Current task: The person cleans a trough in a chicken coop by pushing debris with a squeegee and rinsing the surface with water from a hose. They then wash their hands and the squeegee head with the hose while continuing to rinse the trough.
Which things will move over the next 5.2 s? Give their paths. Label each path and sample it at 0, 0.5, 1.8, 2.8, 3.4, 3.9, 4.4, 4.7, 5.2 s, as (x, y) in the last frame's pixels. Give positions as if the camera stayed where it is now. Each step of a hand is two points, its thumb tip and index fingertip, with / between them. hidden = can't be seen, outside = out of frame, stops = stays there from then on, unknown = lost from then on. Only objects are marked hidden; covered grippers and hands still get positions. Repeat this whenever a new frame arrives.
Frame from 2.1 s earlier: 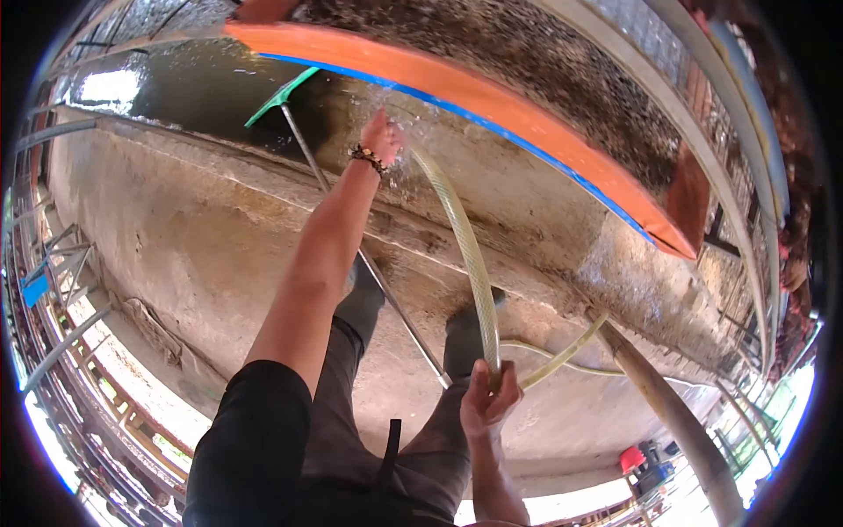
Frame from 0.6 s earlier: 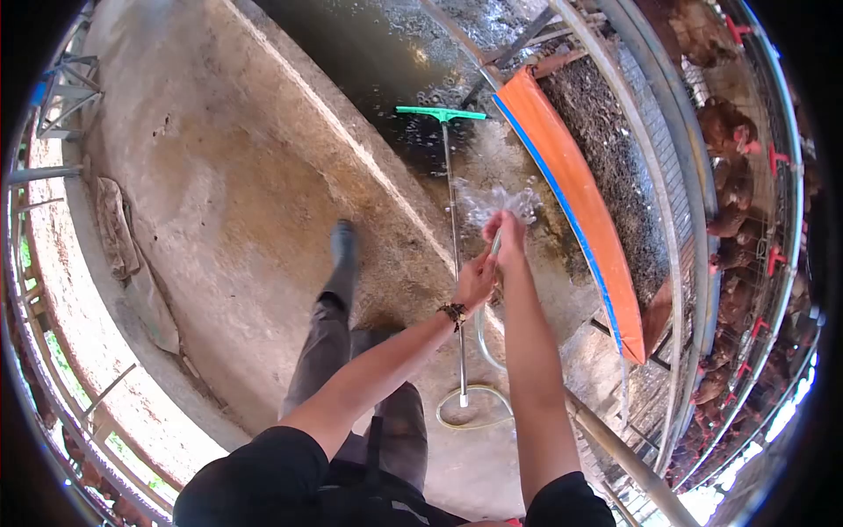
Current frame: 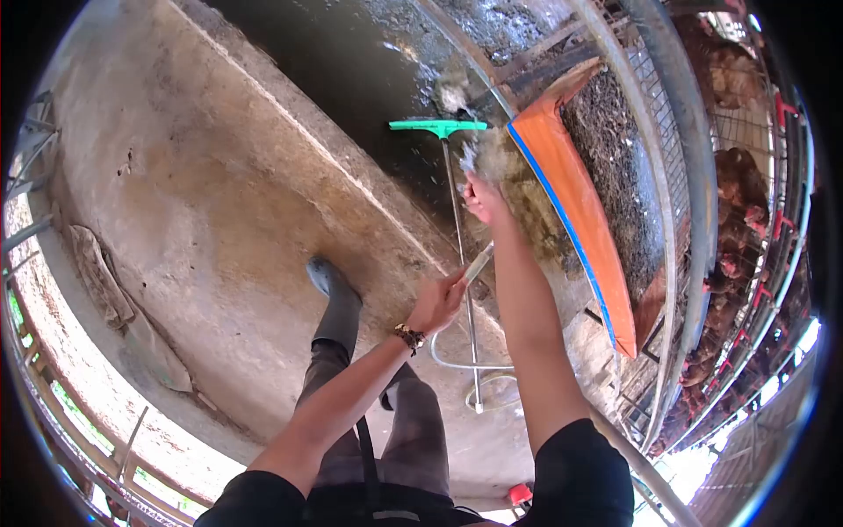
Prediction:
translucent yellowish water hose: (474, 267) (497, 332) (414, 280) (389, 255) (254, 164) (210, 129) (403, 153) (437, 189) (394, 220)
left hand: (465, 279)/(468, 265) (500, 245)/(495, 226) (410, 292)/(428, 294) (382, 189)/(392, 223) (253, 89)/(251, 114) (226, 72)/(228, 94) (311, 128)/(311, 153) (391, 75)/(400, 100) (409, 67)/(393, 78)
right hand: (472, 171)/(470, 186) (504, 207)/(484, 225) (416, 181)/(410, 199) (410, 124)/(401, 141) (308, 41)/(299, 57) (272, 6)/(277, 11) (376, 49)/(388, 38) (417, 108)/(425, 98) (454, 181)/(457, 169)

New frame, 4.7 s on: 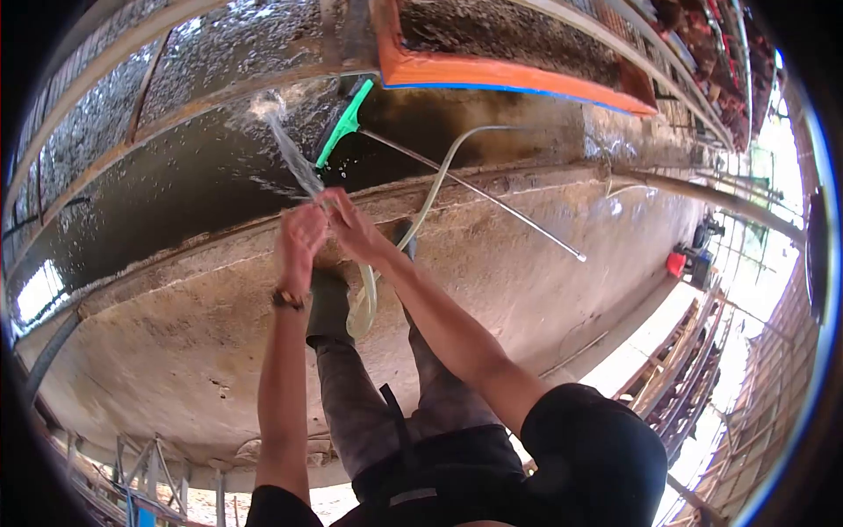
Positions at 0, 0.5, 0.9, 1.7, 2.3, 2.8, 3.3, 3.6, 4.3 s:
translucent yellowish water hose: (406, 240) (406, 273) (414, 293) (440, 326) (399, 333) (400, 331) (438, 308) (455, 295) (465, 287)
left hand: (288, 211)/(312, 206) (282, 169)/(287, 190) (251, 291)/(252, 298) (241, 365)/(239, 362) (265, 437)/(272, 437) (247, 432)/(253, 430) (258, 434)/(265, 433) (256, 430)/(263, 424) (277, 427)/(282, 424)
right hand: (331, 212)/(324, 197) (406, 202)/(398, 191) (440, 184)/(430, 180) (416, 209)/(404, 195) (352, 167)/(348, 159) (360, 171)/(348, 150) (412, 175)/(395, 162) (432, 167)/(420, 160) (428, 160)/(416, 156)

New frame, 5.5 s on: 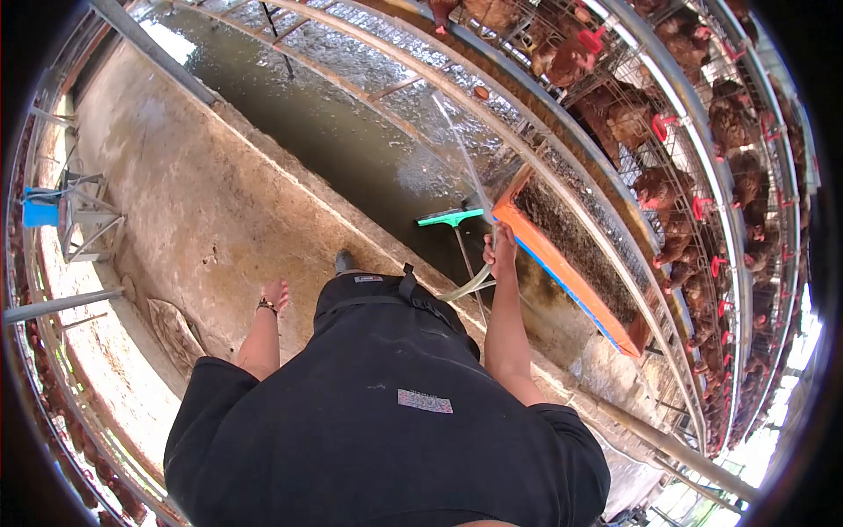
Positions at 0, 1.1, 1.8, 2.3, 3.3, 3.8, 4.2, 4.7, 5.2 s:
left hand: (282, 278)/(286, 283) (286, 281)/(288, 285) (290, 279)/(294, 284) (292, 279)/(295, 284) (326, 295)/(327, 299) (305, 280)/(304, 281) (302, 284)/(299, 288) (307, 272)/(311, 277) (309, 273)/(312, 277)

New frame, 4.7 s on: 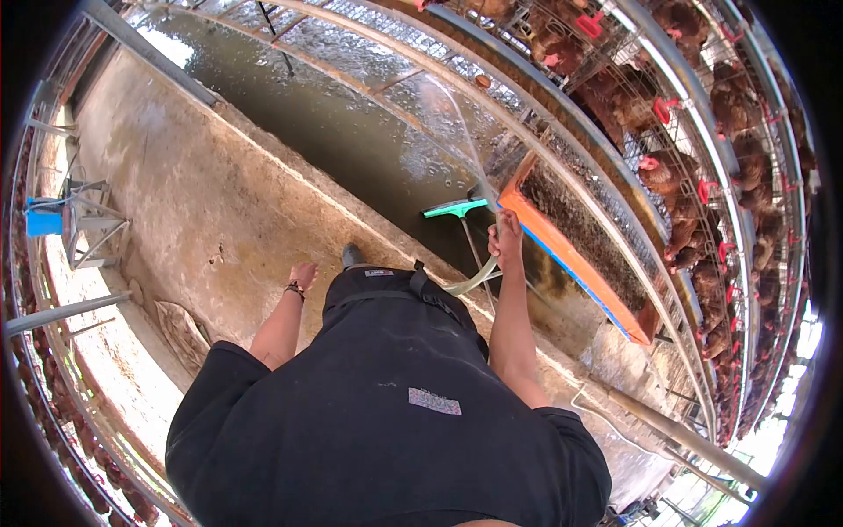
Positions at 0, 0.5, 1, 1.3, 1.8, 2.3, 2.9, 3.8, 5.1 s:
translucent yellowish water hose: (478, 278) (474, 278) (461, 277) (451, 283) (469, 283) (454, 285) (452, 284) (449, 272) (423, 247)
green squeegee with metal handle: (473, 245) (473, 245) (473, 245) (473, 245) (473, 245) (473, 245) (459, 287) (496, 295) (415, 252)
left hand: (314, 265)/(318, 270) (316, 267)/(319, 271) (390, 235)/(395, 229) (450, 228)/(455, 238) (446, 215)/(441, 202) (442, 200)/(441, 191) (433, 196)/(434, 188) (403, 190)/(403, 184) (383, 158)/(383, 154)
right hand: (502, 215)/(498, 212) (496, 212)/(493, 209) (489, 206)/(487, 204) (459, 199)/(457, 197) (448, 222)/(451, 210) (509, 362)/(523, 357) (496, 370)/(500, 370) (554, 351)/(558, 353) (442, 279)/(450, 277)

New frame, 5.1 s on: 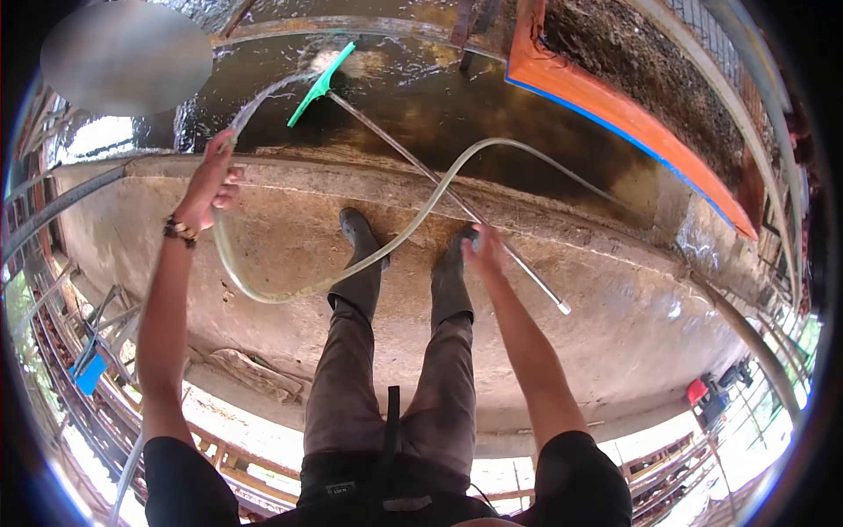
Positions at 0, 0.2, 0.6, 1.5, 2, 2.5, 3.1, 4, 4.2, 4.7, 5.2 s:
translucent yellowish water hose: (395, 244) (394, 251) (438, 310) (524, 461) (560, 309) (515, 288) (481, 298) (280, 253) (234, 243) (223, 233) (342, 257)
green squeegee with metal handle: (421, 167) (421, 167) (421, 167) (421, 167) (421, 167) (450, 202) (551, 252) (358, 126) (293, 112) (245, 115) (410, 184)
left hand: (228, 147)/(234, 134) (178, 160)/(185, 146) (143, 172)/(152, 156) (540, 245)/(537, 230) (499, 216)/(489, 201) (386, 189)/(377, 175) (330, 184)/(323, 173) (178, 184)/(179, 176) (155, 184)/(156, 176) (153, 199)/(152, 187) (218, 199)/(213, 178)
right hand: (465, 241)/(478, 230) (404, 231)/(413, 243) (486, 240)/(482, 249) (507, 480)/(509, 483) (547, 281)/(561, 262) (557, 319)/(565, 322) (625, 419)/(631, 430) (464, 207)/(498, 219) (304, 158)/(340, 165) (267, 181)/(300, 190) (510, 352)/(523, 367)

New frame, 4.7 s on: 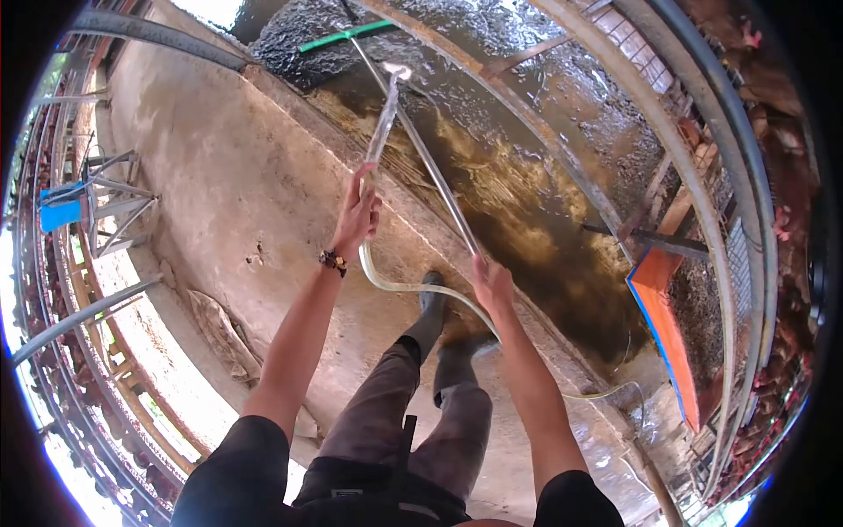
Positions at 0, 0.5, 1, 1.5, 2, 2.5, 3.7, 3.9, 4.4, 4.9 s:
translucent yellowish water hose: (454, 294) (520, 359) (533, 374) (489, 290) (396, 208) (438, 253) (491, 317) (460, 284) (384, 226) (416, 253)
green squeegee with metal handle: (411, 132) (543, 325) (568, 380) (539, 209) (418, 72) (451, 130) (555, 304) (519, 235) (378, 92) (371, 115)
left hand: (376, 187)/(372, 168) (455, 254)/(460, 232) (482, 230)/(484, 212) (425, 138)/(425, 123) (321, 106)/(320, 96) (363, 152)/(366, 135) (411, 209)/(416, 192) (378, 181)/(380, 164) (313, 146)/(312, 136) (344, 174)/(343, 159)
right hand: (477, 258)/(485, 276) (541, 448)/(540, 459) (541, 488)/(537, 499) (578, 348)/(580, 365) (483, 167)/(497, 193) (483, 279)/(485, 298) (593, 450)/(595, 463) (605, 385)/(610, 399) (458, 164)/(479, 186) (441, 245)/(449, 266)

